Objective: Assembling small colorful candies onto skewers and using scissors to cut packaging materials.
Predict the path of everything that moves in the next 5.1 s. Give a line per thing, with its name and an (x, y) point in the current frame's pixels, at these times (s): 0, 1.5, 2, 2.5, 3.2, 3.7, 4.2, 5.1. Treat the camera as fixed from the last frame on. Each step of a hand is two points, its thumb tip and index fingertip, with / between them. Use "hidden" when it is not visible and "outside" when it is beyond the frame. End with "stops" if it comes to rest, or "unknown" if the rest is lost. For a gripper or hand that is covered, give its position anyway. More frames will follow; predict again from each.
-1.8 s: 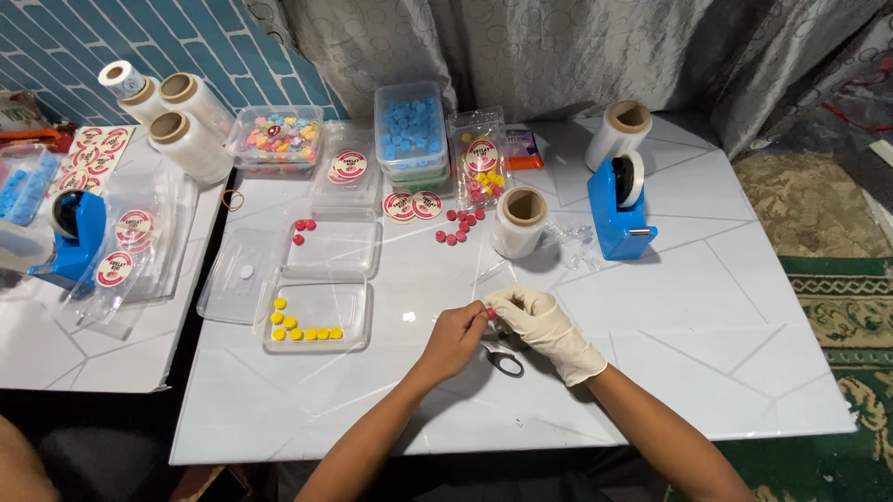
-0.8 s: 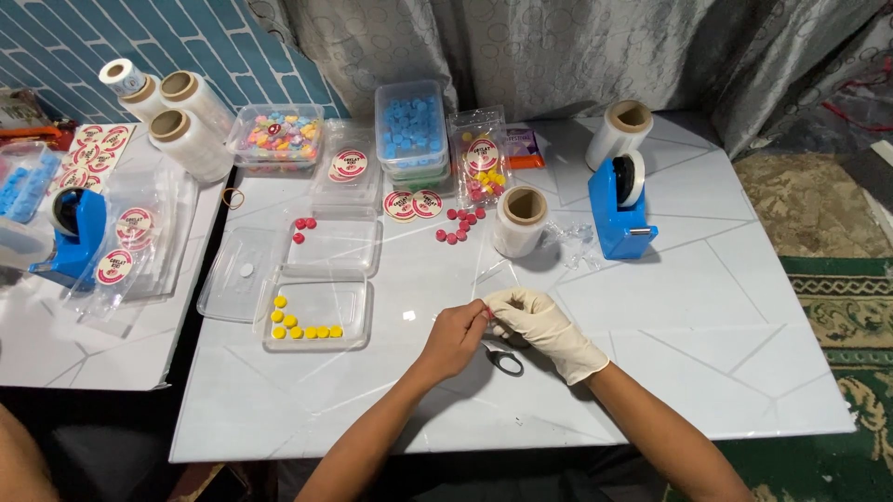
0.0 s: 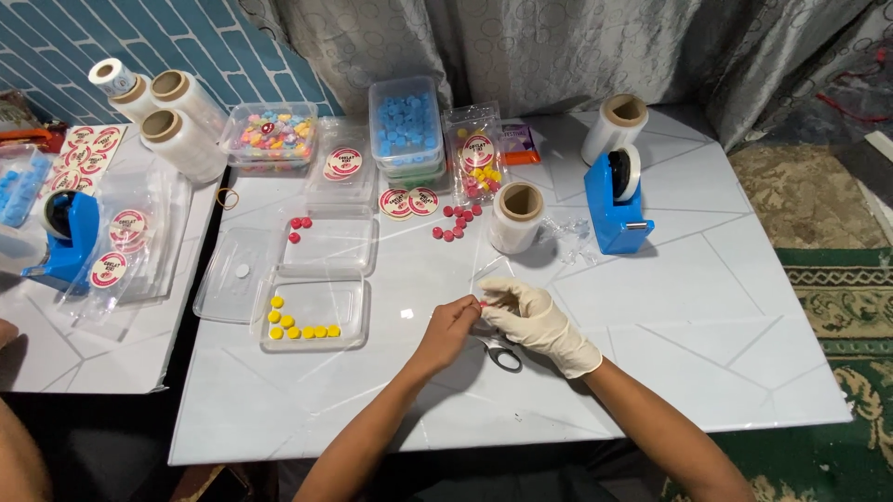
round red candy: (483, 304) hidden (468, 288) (436, 273) (409, 265) (436, 275) (460, 279) (448, 280)
black-handled scissors: (494, 350) (494, 350) (494, 350) (488, 332) (483, 307) (480, 316) (485, 316) (472, 313)
left hand: (475, 308)/(473, 322) (481, 314)/(484, 325) (458, 292)/(458, 309) (429, 277)/(436, 296) (402, 273)/(416, 284) (431, 283)/(437, 289) (456, 290)/(454, 291) (438, 281)/(454, 290)
right hand: (491, 312)/(484, 291) (495, 307)/(488, 298) (496, 328)/(500, 307) (502, 352)/(512, 328) (495, 315)/(493, 322) (484, 348)/(493, 331) (485, 329)/(491, 332) (484, 327)/(482, 336)

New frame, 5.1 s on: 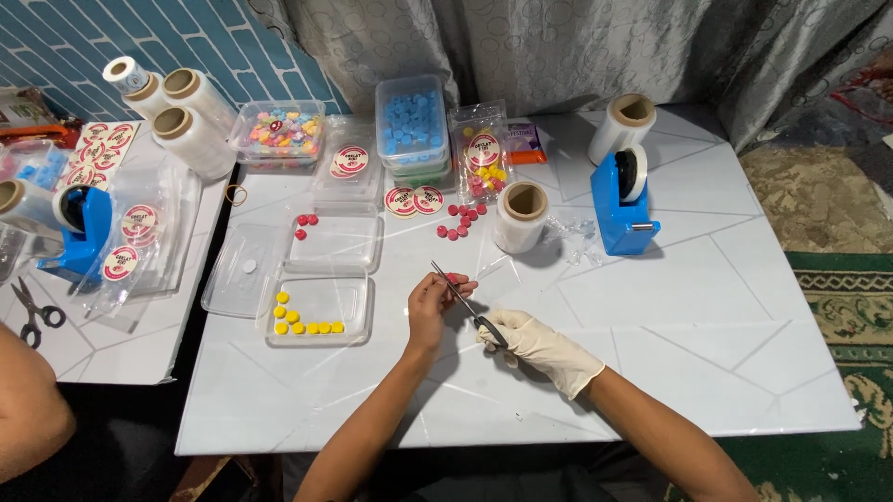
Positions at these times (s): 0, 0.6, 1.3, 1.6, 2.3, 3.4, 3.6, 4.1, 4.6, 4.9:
black-handled scissors: (473, 312) (474, 314) (490, 316) (487, 322) stops
left hand: (440, 281)/(456, 289) (439, 279)/(448, 297) (409, 275)/(422, 281) (452, 282)/(456, 268) (491, 313)/(487, 299) (457, 273)/(453, 263) stops
right hand: (485, 326)/(484, 336) (483, 332)/(484, 340) (505, 332)/(518, 319) (502, 340)/(508, 323) (502, 300)/(498, 303) (639, 213)/(639, 223) (651, 211)/(643, 216) (660, 222)/(660, 226) (653, 235)/(649, 240) (653, 237)/(649, 243)

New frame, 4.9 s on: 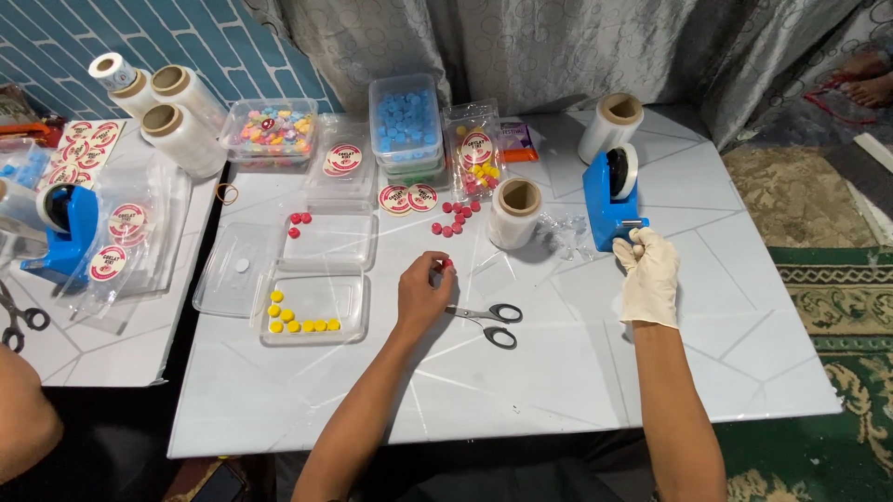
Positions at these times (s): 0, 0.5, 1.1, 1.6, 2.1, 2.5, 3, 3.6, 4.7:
round red candy: (448, 264) (448, 263) (450, 262) (485, 281) (492, 291) stops
left hand: (451, 268)/(446, 258) (451, 268)/(446, 259) (452, 268)/(447, 255) (478, 288)/(481, 277) (486, 295)/(490, 289) stops
right hand: (643, 231)/(639, 238) (636, 232)/(634, 239) (595, 249)/(579, 245) (567, 285)/(516, 277) (542, 289)/(498, 287) (537, 298)/(490, 289) (520, 314)/(487, 289) (515, 318)/(488, 286) (508, 313)/(491, 281)

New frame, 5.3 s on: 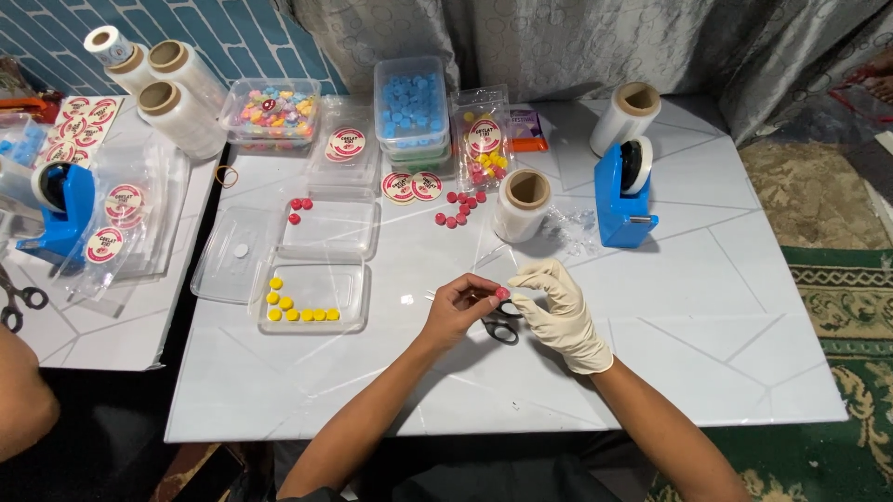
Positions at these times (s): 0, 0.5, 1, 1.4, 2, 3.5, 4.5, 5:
round red candy: (502, 294) (505, 298) (506, 295) (504, 289) (501, 297) (502, 305) (442, 258) (443, 244)
left hand: (494, 299)/(496, 290) (499, 305)/(503, 293) (498, 302)/(502, 292) (496, 296)/(500, 285) (494, 294)/(500, 292) (494, 298)/(502, 302) (443, 267)/(442, 260) (456, 271)/(445, 255)
right hand: (513, 298)/(514, 284) (514, 294)/(515, 293) (526, 276)/(521, 273) (512, 298)/(510, 276) (506, 307)/(502, 272) (505, 313)/(500, 297) (517, 282)/(518, 265) (511, 292)/(510, 272)

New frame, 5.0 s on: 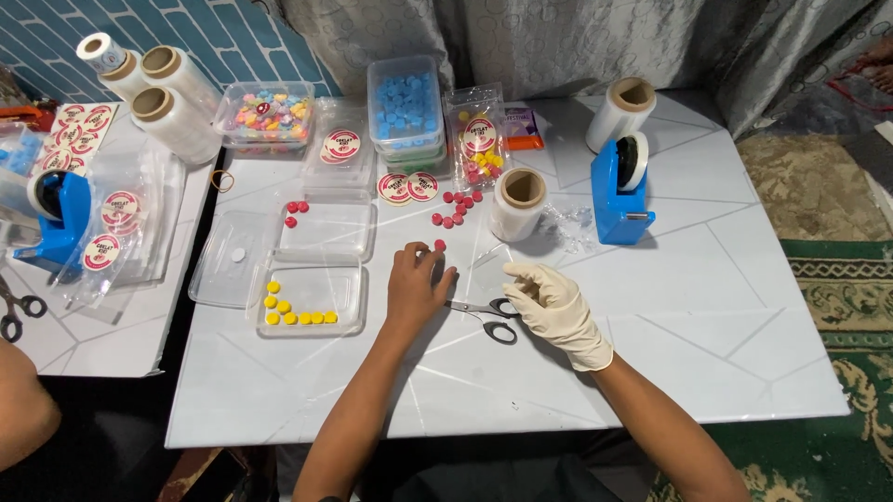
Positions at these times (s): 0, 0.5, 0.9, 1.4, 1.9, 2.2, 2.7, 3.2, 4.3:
round red candy: (440, 245) (440, 225) stops
black-handled scissors: (483, 312) (483, 312) (483, 312) (478, 314) (509, 281) (507, 280) (498, 276) stops
small piece of clear plastic film: (486, 257) (486, 257) (486, 257) (462, 255) (435, 249) (467, 290) (490, 291) (490, 295) (481, 295)
left hand: (453, 273)/(442, 256) (458, 267)/(442, 235) (475, 271)/(463, 252) (458, 256)/(459, 253) (427, 249)/(436, 248) (461, 273)/(470, 272) (475, 283)/(485, 287) (487, 294)/(485, 291) (464, 281)/(466, 289)
right hand: (508, 292)/(507, 272) (506, 294)/(504, 275) (510, 291)/(508, 271) (490, 331)/(492, 307) (520, 304)/(524, 286) (524, 282)/(516, 251) (519, 277)/(504, 283) (511, 287)/(498, 293) (522, 282)/(507, 289)

